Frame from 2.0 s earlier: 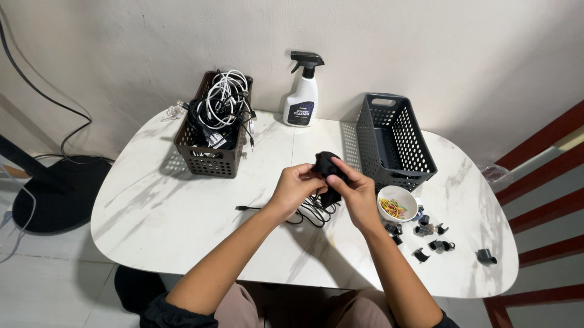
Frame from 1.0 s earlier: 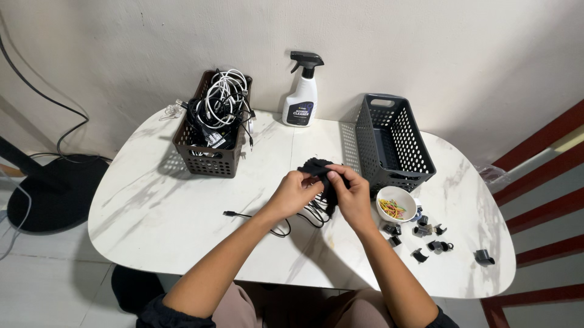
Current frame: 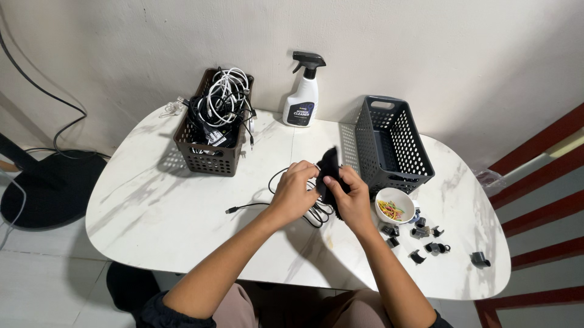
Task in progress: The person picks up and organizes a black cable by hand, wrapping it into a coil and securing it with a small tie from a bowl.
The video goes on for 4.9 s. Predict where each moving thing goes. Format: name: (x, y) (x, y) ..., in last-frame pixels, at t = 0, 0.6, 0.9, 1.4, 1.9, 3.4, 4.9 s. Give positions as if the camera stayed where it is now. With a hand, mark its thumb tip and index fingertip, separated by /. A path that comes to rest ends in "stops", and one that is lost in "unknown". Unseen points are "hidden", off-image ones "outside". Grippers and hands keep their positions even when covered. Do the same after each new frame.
black cloth: (329, 178) (344, 185) (346, 184) (334, 187) (338, 196) (338, 178) (334, 177)
left hand: (319, 188)/(320, 179) (326, 184)/(324, 180) (326, 181)/(325, 177) (326, 183)/(327, 181) (325, 182)/(327, 189) (321, 176)/(320, 166) (318, 169)/(314, 164)
right hand: (328, 179)/(329, 181) (353, 167)/(344, 173) (353, 170)/(345, 169) (333, 181)/(330, 177) (345, 172)/(338, 173) (360, 165)/(342, 161) (351, 169)/(326, 163)

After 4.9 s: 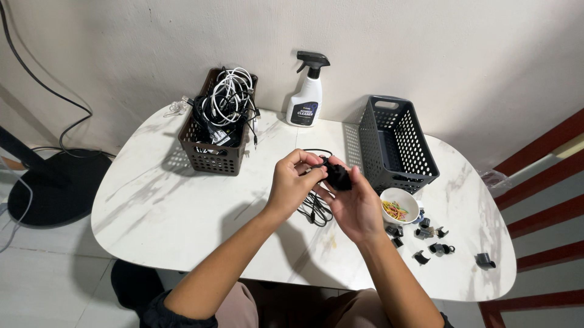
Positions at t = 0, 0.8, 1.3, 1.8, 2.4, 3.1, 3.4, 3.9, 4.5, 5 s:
black cloth: (338, 177) (333, 163) (323, 173) (324, 176) (327, 174) (336, 170) (330, 176) (330, 177) (336, 167) (337, 166)
left hand: (322, 169)/(318, 164) (330, 184)/(325, 183) (328, 192)/(327, 188) (332, 190)/(325, 203) (330, 183)/(332, 187) (321, 188)/(325, 192) (322, 185)/(325, 191) (325, 187)/(326, 190) (313, 188)/(313, 193) (317, 197)/(315, 202)
right hand: (355, 169)/(331, 163) (358, 164)/(352, 160) (333, 172)/(331, 167) (337, 175)/(333, 167) (337, 174)/(329, 169) (351, 162)/(349, 160) (329, 178)/(325, 167) (330, 175)/(326, 167) (341, 158)/(337, 153) (349, 159)/(343, 154)

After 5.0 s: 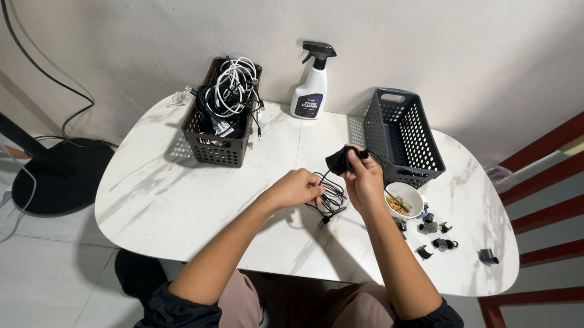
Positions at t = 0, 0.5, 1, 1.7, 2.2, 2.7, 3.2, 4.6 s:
black USB cable: (328, 194) (325, 196) (328, 199) (318, 194) (321, 204) (325, 204) (320, 206) (321, 207)
black cloth: (341, 160) (340, 165) (344, 171) (332, 174) (345, 173) (348, 173) (330, 172) (334, 169)
left hand: (321, 191)/(319, 196) (317, 181)/(321, 173) (311, 198)/(314, 199) (321, 157)/(323, 161) (333, 184)/(332, 192) (334, 181)/(336, 184) (330, 183)/(328, 190) (333, 169)/(337, 157)
right hand: (353, 154)/(347, 148) (347, 158)/(345, 153) (352, 157)/(347, 158) (340, 161)/(334, 160) (345, 162)/(340, 157) (352, 156)/(342, 161) (336, 165)/(327, 165) (346, 164)/(335, 157)

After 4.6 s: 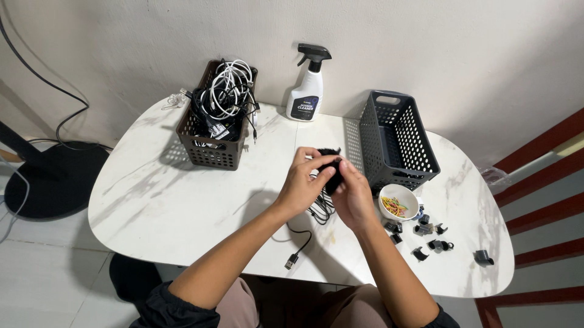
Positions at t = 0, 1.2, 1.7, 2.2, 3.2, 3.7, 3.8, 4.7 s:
black USB cable: (318, 208) (318, 204) (321, 204) (319, 208) (320, 193) (320, 188) (321, 189) (331, 180)
black cloth: (331, 169) (344, 171) (346, 171) (339, 180) (322, 217) stops
left hand: (330, 170)/(335, 158) (329, 180)/(338, 174) (331, 171)/(331, 182) (331, 180)/(325, 192) (318, 171)/(321, 159) (317, 167)/(322, 164) (316, 164)/(321, 162) (329, 164)/(338, 149)
right hand: (344, 165)/(332, 158) (354, 154)/(345, 151) (355, 165)/(347, 156) (345, 163)/(339, 160) (345, 178)/(341, 159) (349, 166)/(348, 164) (353, 166)/(346, 168) (337, 172)/(336, 169)

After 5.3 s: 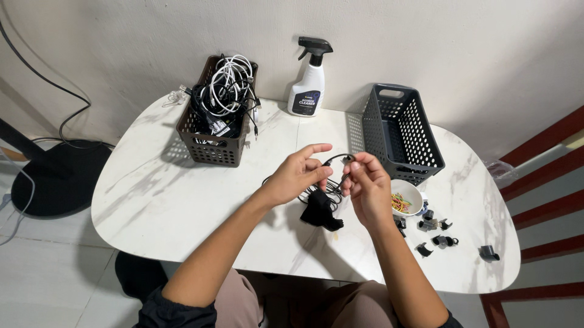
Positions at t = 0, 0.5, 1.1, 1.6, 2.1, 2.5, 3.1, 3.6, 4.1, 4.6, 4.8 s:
left hand: (329, 170)/(335, 153) (328, 168)/(336, 162) (331, 167)/(335, 161) (329, 170)/(332, 164) (329, 165)/(332, 166) (329, 166)/(335, 165) (327, 165)/(329, 161) (326, 166)/(328, 162) (326, 169)/(327, 164) (325, 164)/(332, 168) (326, 168)/(335, 169)
right hand: (356, 164)/(354, 160) (347, 166)/(337, 159) (344, 172)/(344, 165) (337, 175)/(337, 162) (345, 171)/(336, 165) (345, 177)/(339, 173) (334, 173)/(333, 167) (342, 173)/(339, 169) (334, 181)/(331, 183) (344, 175)/(338, 176) (356, 165)/(347, 167)

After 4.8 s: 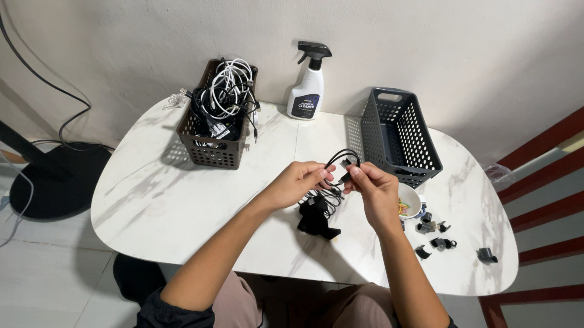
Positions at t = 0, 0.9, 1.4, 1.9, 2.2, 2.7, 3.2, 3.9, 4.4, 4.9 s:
black USB cable: (329, 185) (324, 182) (322, 182) (331, 180) (326, 182) (331, 179) (330, 179) (335, 172) (331, 168) (330, 184)
left hand: (325, 171)/(334, 172) (314, 154)/(318, 157) (313, 152)/(318, 150) (323, 165)/(327, 157) (317, 157)/(321, 150) (325, 168)/(328, 160) (323, 168)/(327, 163) (330, 168)/(331, 154) (325, 160)/(332, 155) (324, 166)/(329, 160)
right hand: (355, 169)/(346, 171) (342, 175)/(335, 174) (342, 174)/(336, 178) (358, 166)/(351, 167) (349, 171)/(344, 177) (360, 165)/(353, 168) (355, 167)/(349, 168) (350, 166)/(345, 165) (339, 170)/(333, 172) (340, 169)/(343, 148)

